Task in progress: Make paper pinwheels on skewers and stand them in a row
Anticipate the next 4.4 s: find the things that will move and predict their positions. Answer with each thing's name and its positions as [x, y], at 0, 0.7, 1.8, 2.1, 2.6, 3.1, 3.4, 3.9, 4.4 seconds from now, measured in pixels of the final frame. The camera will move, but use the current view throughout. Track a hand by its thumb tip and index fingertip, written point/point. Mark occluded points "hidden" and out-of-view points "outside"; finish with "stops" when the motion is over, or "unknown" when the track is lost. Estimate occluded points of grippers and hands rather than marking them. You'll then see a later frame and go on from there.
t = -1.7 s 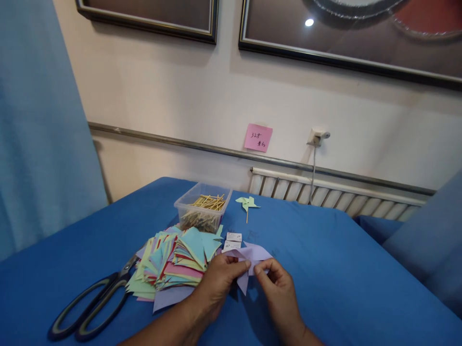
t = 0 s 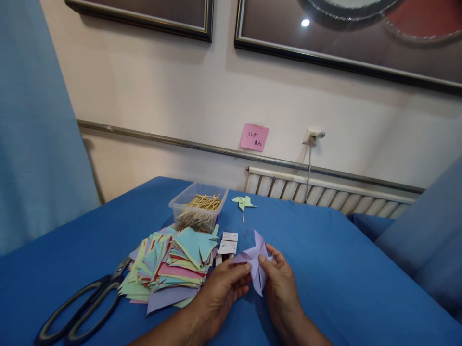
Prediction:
purple paper pinwheel: [256, 259] [240, 255] [247, 258] [248, 260] [248, 259] [248, 259] [243, 258] [249, 282] [255, 263]
left hand: [251, 265]/[253, 261] [242, 253]/[249, 256] [248, 259]/[250, 262] [250, 261]/[250, 262] [250, 262]/[251, 259] [249, 263]/[250, 264] [246, 261]/[250, 260] [248, 285]/[253, 283] [252, 273]/[254, 262]
right hand: [261, 257]/[266, 246] [262, 258]/[266, 244] [254, 265]/[254, 275] [254, 267]/[255, 276] [254, 265]/[255, 275] [253, 265]/[255, 276] [262, 258]/[259, 255] [248, 279]/[250, 278] [256, 260]/[252, 259]

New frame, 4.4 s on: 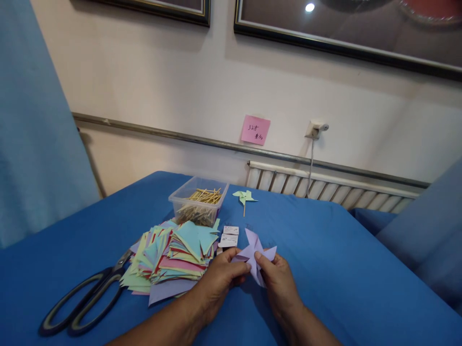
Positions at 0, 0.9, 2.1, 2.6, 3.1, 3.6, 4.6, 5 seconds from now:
purple paper pinwheel: [256, 256] [252, 259] [228, 233] [231, 235] [226, 228] [226, 228] [238, 241] [240, 245]
left hand: [252, 266]/[254, 256] [255, 261]/[255, 255] [226, 233]/[228, 232] [229, 236]/[231, 236] [224, 229]/[226, 227] [224, 228]/[225, 227] [237, 241]/[237, 241] [239, 244]/[238, 244]
right hand: [256, 253]/[252, 252] [252, 258]/[247, 250] [229, 258]/[222, 253] [228, 256]/[222, 249] [228, 259]/[221, 251] [227, 256]/[221, 248] [261, 268]/[258, 266] [262, 269]/[258, 267]

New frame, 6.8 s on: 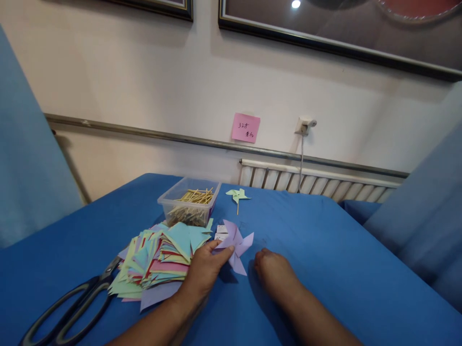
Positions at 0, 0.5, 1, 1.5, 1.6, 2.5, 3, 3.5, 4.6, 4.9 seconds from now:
left hand: [236, 246]/[236, 245] [234, 245]/[234, 245] [238, 252]/[239, 252] [240, 254]/[242, 253] [241, 253]/[242, 252] [241, 253]/[241, 252] [241, 255]/[241, 258] [242, 255]/[241, 259] [239, 252]/[241, 254] [240, 252]/[242, 254]
right hand: [262, 264]/[257, 268] [254, 259]/[252, 261] [244, 260]/[243, 261] [248, 259]/[242, 260] [249, 259]/[243, 261] [249, 259]/[240, 256] [245, 256]/[240, 260] [243, 255]/[242, 260] [249, 258]/[243, 257] [249, 259]/[243, 257]

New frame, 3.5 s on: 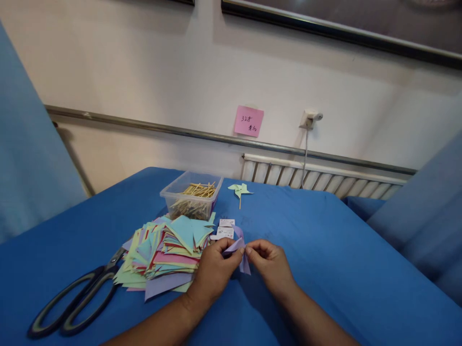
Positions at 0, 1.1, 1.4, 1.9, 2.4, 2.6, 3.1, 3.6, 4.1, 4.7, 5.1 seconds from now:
right hand: [245, 248]/[245, 253] [251, 251]/[245, 250] [251, 253]/[245, 250] [251, 252]/[245, 252] [250, 251]/[247, 252] [251, 250]/[250, 244] [248, 252]/[247, 237] [250, 257]/[249, 249] [248, 254]/[249, 256] stops

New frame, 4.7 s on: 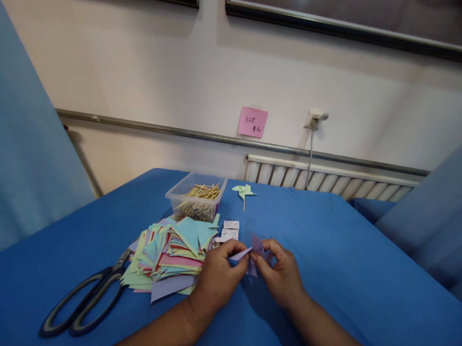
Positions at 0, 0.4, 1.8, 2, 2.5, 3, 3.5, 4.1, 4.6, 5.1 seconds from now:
purple paper pinwheel: [253, 254] [252, 254] [255, 263] [252, 266] [256, 266] [250, 250] [251, 251] [258, 249] [249, 254] [248, 250]
wooden skewer: hidden hidden hidden hidden hidden [282, 206] [272, 259] [274, 252] [258, 258] [267, 248]
left hand: [247, 256]/[250, 256] [247, 255]/[249, 255] [250, 263]/[250, 264] [249, 261]/[252, 262] [256, 264]/[254, 266] [248, 245]/[248, 244] [252, 245]/[251, 239] [252, 251]/[247, 240] [256, 254]/[255, 252] [250, 247]/[248, 250]
right hand: [255, 254]/[254, 255] [255, 255]/[253, 256] [201, 195]/[195, 194] [197, 201]/[197, 198] [196, 195]/[196, 195] [273, 206]/[267, 207] [253, 247]/[256, 246] [262, 245]/[261, 251] [259, 258]/[254, 261] [262, 250]/[255, 254]

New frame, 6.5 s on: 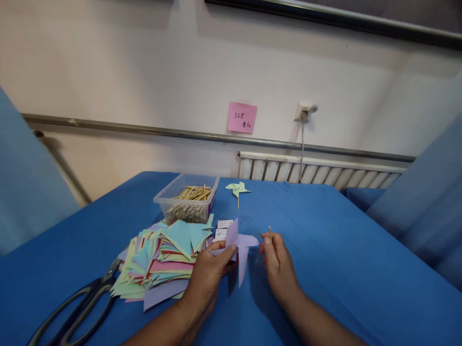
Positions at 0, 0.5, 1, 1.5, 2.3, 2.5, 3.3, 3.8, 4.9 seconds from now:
purple paper pinwheel: [239, 247] [240, 249] [244, 255] [244, 254] [244, 258] [244, 258] [238, 249] [233, 245] [236, 244]
wooden skewer: [271, 240] [269, 247] [263, 250] [264, 255] [263, 261] [262, 261] [271, 248] [243, 266] [248, 278]
left hand: [240, 246]/[240, 247] [240, 247]/[240, 248] [245, 252]/[243, 256] [245, 253]/[242, 257] [246, 256]/[241, 258] [246, 256]/[240, 258] [237, 247]/[233, 249] [233, 243]/[229, 247] [237, 246]/[233, 249]
right hand: [265, 242]/[260, 242] [256, 244]/[256, 242] [247, 256]/[250, 254] [249, 256]/[251, 256] [252, 255]/[252, 260] [249, 257]/[252, 261] [273, 236]/[260, 243] [242, 260]/[243, 273] [239, 259]/[244, 267]

